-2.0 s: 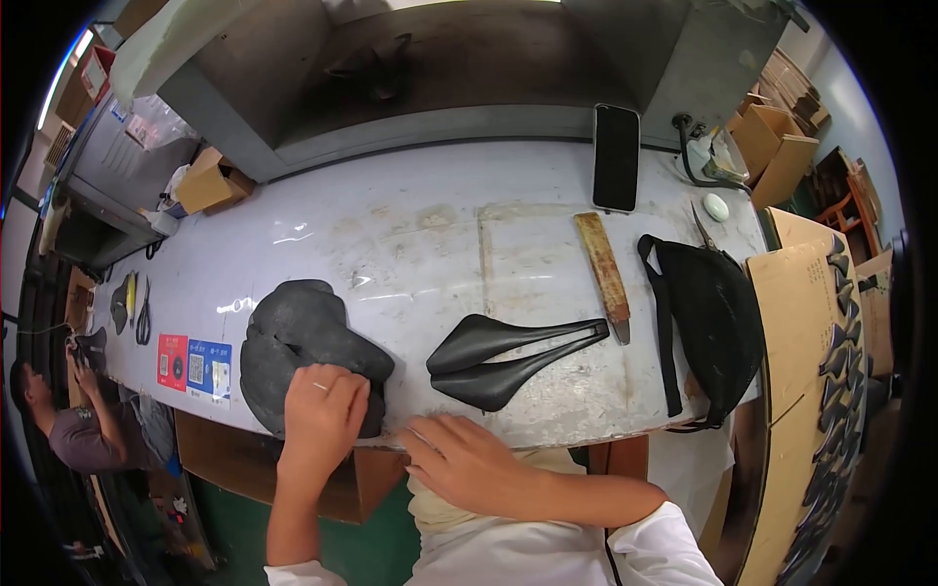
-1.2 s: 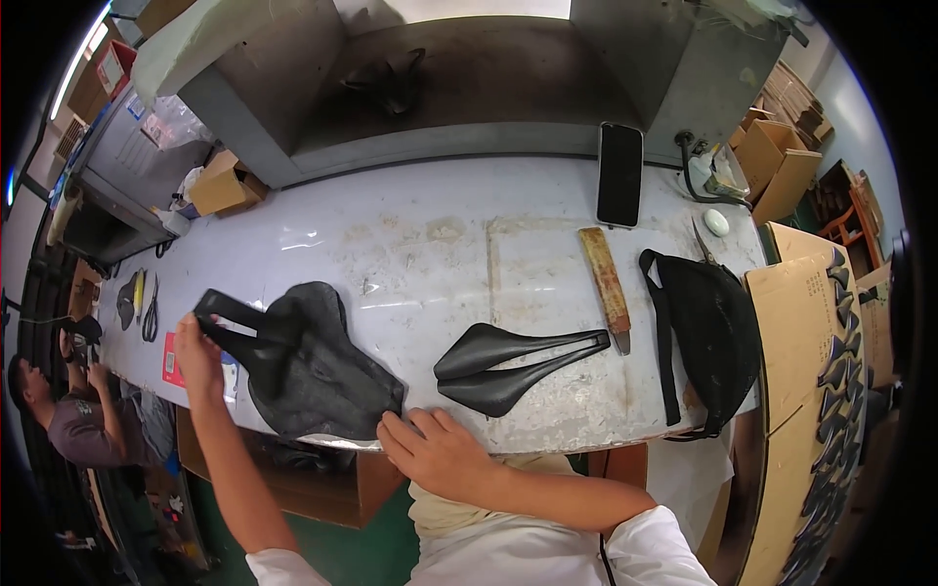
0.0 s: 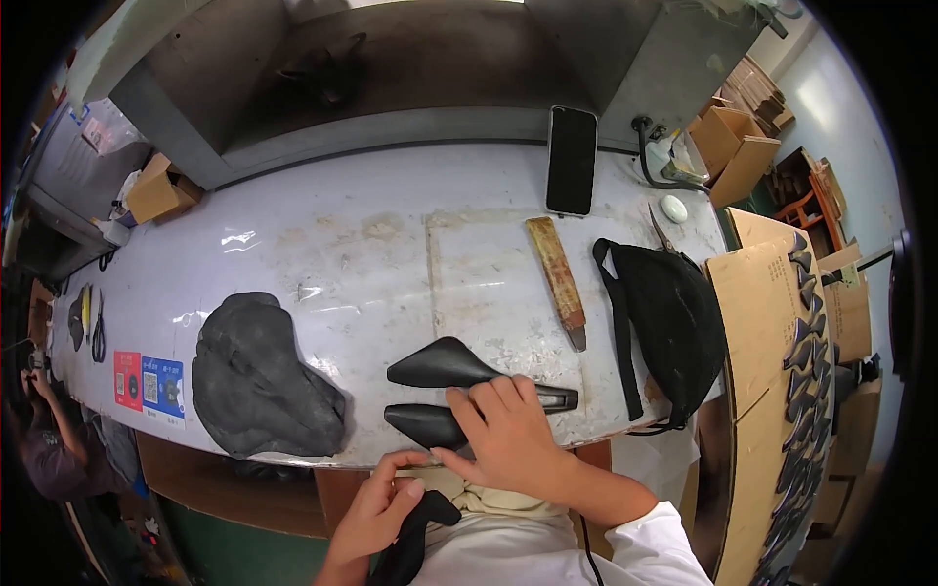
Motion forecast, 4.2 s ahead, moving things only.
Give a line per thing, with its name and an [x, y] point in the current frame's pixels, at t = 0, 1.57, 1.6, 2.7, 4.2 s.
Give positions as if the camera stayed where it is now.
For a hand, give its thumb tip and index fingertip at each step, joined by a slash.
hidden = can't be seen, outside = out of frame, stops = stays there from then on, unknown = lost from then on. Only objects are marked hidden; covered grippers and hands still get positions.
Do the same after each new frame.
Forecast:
black fabric saddle cover: [413, 539] [584, 509] [589, 509] [597, 494] [461, 403]
left hand: [421, 488]/[427, 470] [497, 552]/[512, 491] [496, 556]/[514, 494] [519, 522]/[517, 451] [416, 463]/[368, 389]
right hand: [447, 449]/[460, 397] [699, 531]/[677, 528] [711, 528]/[684, 525] [702, 525]/[687, 519] [565, 400]/[578, 409]

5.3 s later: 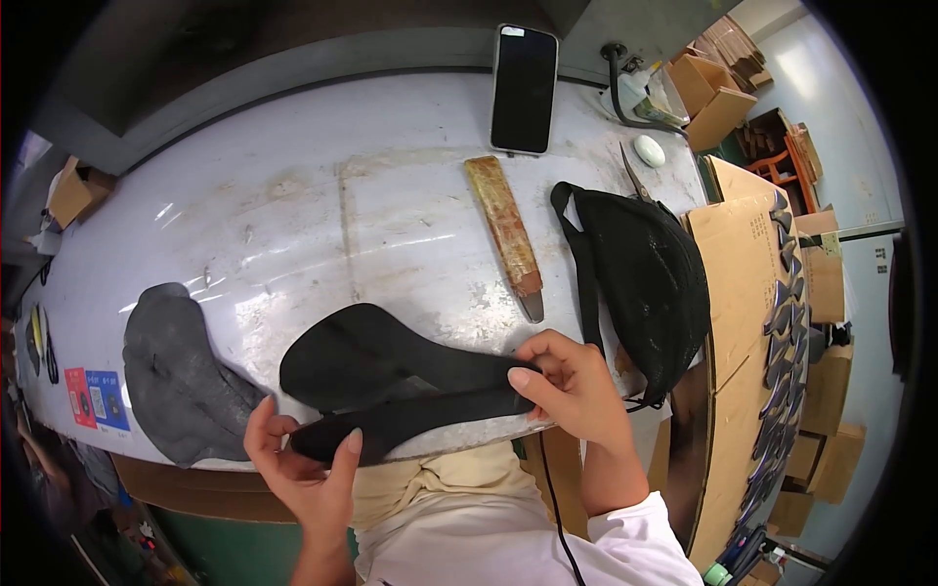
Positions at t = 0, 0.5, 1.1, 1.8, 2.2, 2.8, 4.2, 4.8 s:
black slotted bicycle saddle shell: [403, 407] [445, 512] [476, 466] [565, 483] [596, 471] [631, 475] [549, 446] [552, 453]
black fabric saddle cover: [388, 374] [484, 487] [381, 484] [505, 539] [544, 553] [548, 553] [547, 491] [553, 487]
left hand: [360, 444]/[264, 400] [376, 530]/[356, 500] [446, 557]/[452, 547] [414, 492]/[428, 487] [429, 499]/[440, 494] [438, 526]/[450, 506] [445, 522]/[467, 481] [429, 529]/[451, 489]
right hand: [516, 374]/[524, 371] [572, 386]/[425, 433] [531, 489]/[538, 461] [455, 466]/[457, 455] [477, 522]/[463, 508] [481, 521]/[472, 505] [482, 514]/[483, 489] [478, 512]/[478, 486]

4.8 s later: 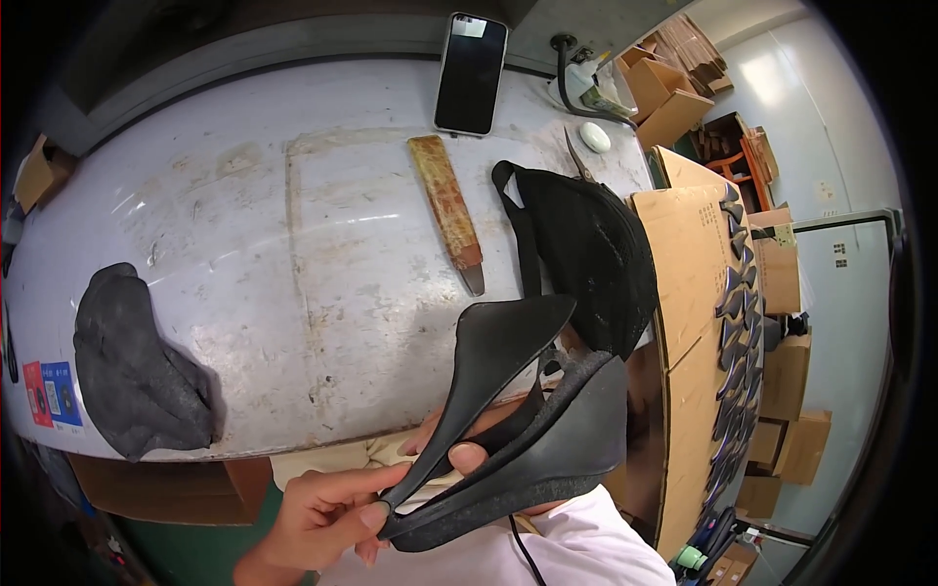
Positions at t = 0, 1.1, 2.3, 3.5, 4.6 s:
black slotted bicycle saddle shell: [501, 428] [423, 441] [426, 478] [422, 499] [434, 485]
black fabric saddle cover: [506, 461] [431, 432] [453, 512] [446, 540] [463, 527]
left hand: [379, 513]/[398, 469] [365, 420]/[329, 349] [379, 486]/[357, 398] [407, 519]/[418, 448] [417, 504]/[413, 452]
right hand: [428, 490]/[425, 462] [444, 521]/[429, 500] [429, 464]/[441, 445] [424, 484]/[433, 479] [441, 510]/[458, 406]

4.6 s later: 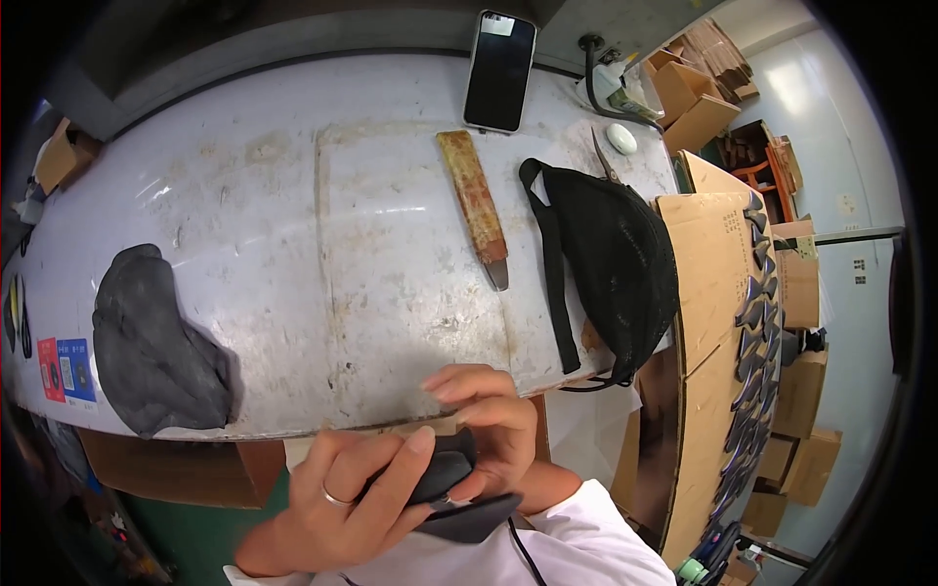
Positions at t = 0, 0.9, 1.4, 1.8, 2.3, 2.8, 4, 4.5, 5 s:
black slotted bicycle saddle shell: [444, 476] [402, 410] [379, 474] [378, 453] [367, 518] [360, 383] [435, 504] [446, 509] [450, 482]
black fabric saddle cover: [469, 520] [427, 370] [434, 394] [391, 368] [438, 456] [399, 397] [463, 478] [471, 487] [458, 482]
left hand: [426, 495]/[425, 442] [429, 525]/[294, 407] [319, 499]/[316, 471] [372, 516]/[353, 505] [187, 549]/[150, 557] [268, 523]/[176, 433] [404, 519]/[433, 452] [413, 512]/[448, 464] [395, 504]/[404, 442]
right hand: [448, 502]/[473, 399] [423, 468]/[424, 450] [458, 444]/[427, 451] [436, 480]/[436, 446] [514, 439]/[508, 430] [485, 353]/[424, 372] [440, 453]/[434, 441] [446, 479]/[438, 457] [427, 499]/[416, 456]

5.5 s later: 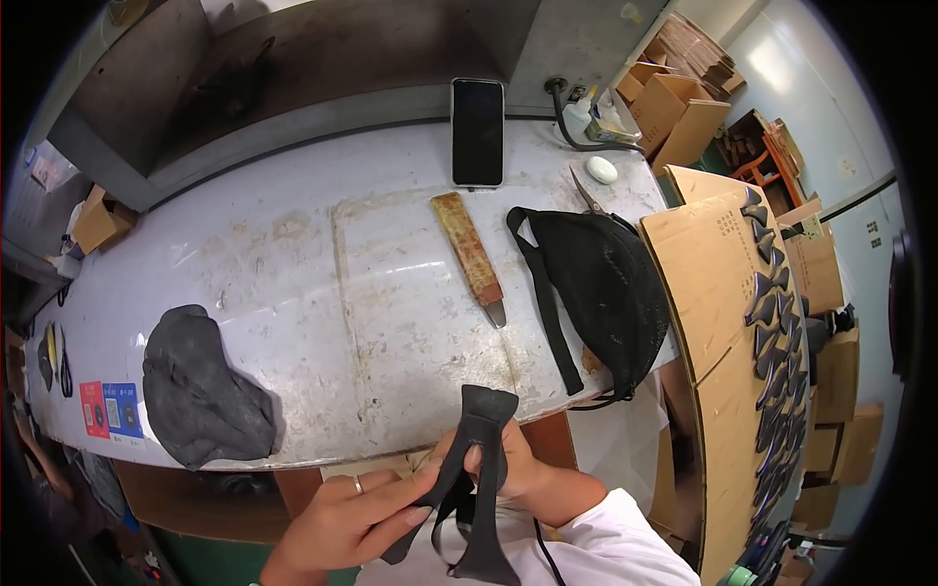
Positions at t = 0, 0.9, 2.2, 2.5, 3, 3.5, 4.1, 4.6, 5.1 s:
black slotted bicycle saddle shell: [465, 495] [462, 465] [443, 440] [458, 438] [409, 393] [366, 372] [358, 361] [384, 382] [278, 439]
black fabric saddle cover: [472, 491] [459, 451] [435, 433] [460, 418] [406, 393] [367, 379] [356, 352] [386, 368] [304, 453]
left hand: [421, 511]/[435, 467] [412, 512]/[409, 449] [397, 481]/[374, 415] [418, 505]/[395, 434] [388, 459]/[344, 397] [354, 443]/[282, 386] [351, 419]/[293, 367] [368, 444]/[301, 387] [294, 439]/[298, 390]
right hand: [458, 456]/[436, 453] [428, 507]/[409, 473] [411, 509]/[391, 442] [436, 453]/[437, 354] [424, 453]/[413, 481] [419, 466]/[443, 509] [488, 527]/[429, 444] [444, 431]/[457, 382] [445, 509]/[438, 465]

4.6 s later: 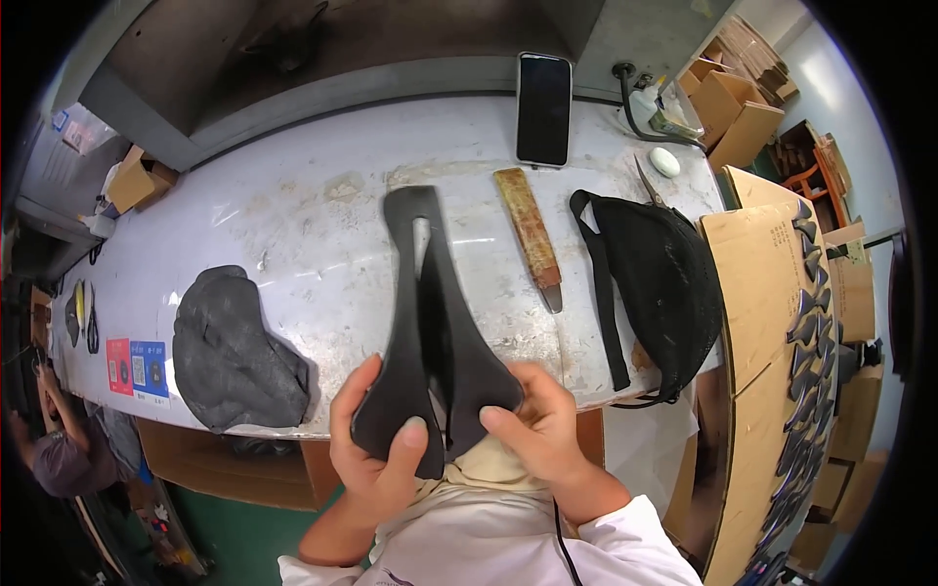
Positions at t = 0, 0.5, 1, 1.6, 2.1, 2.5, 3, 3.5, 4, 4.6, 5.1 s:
black slotted bicycle saddle shell: [432, 359] [311, 410] [342, 458] [296, 430] hidden hidden hidden hidden [405, 447] [373, 458] [343, 466]
black fabric saddle cover: [435, 344] [338, 426] [380, 421] [327, 411] [358, 428] [370, 447] [382, 456] [377, 440] [451, 436] [438, 473] [358, 443]
left hand: [408, 424]/[342, 358] [329, 411]/[337, 360] [374, 415]/[398, 386] [372, 425]/[333, 359] [422, 492]/[415, 387] [444, 473]/[435, 383] [453, 497]/[457, 441] [455, 492]/[455, 438] [462, 477]/[466, 458] [484, 476]/[531, 395] [302, 420]/[376, 356]
right hand: [488, 415]/[507, 366] [481, 499]/[480, 452] [469, 427]/[472, 404] [424, 526]/[419, 512] [429, 432]/[443, 425] [445, 425]/[454, 436] [450, 425]/[457, 430] [458, 463]/[444, 475] [467, 432]/[499, 436] [468, 477]/[452, 474] [436, 459]/[427, 489]

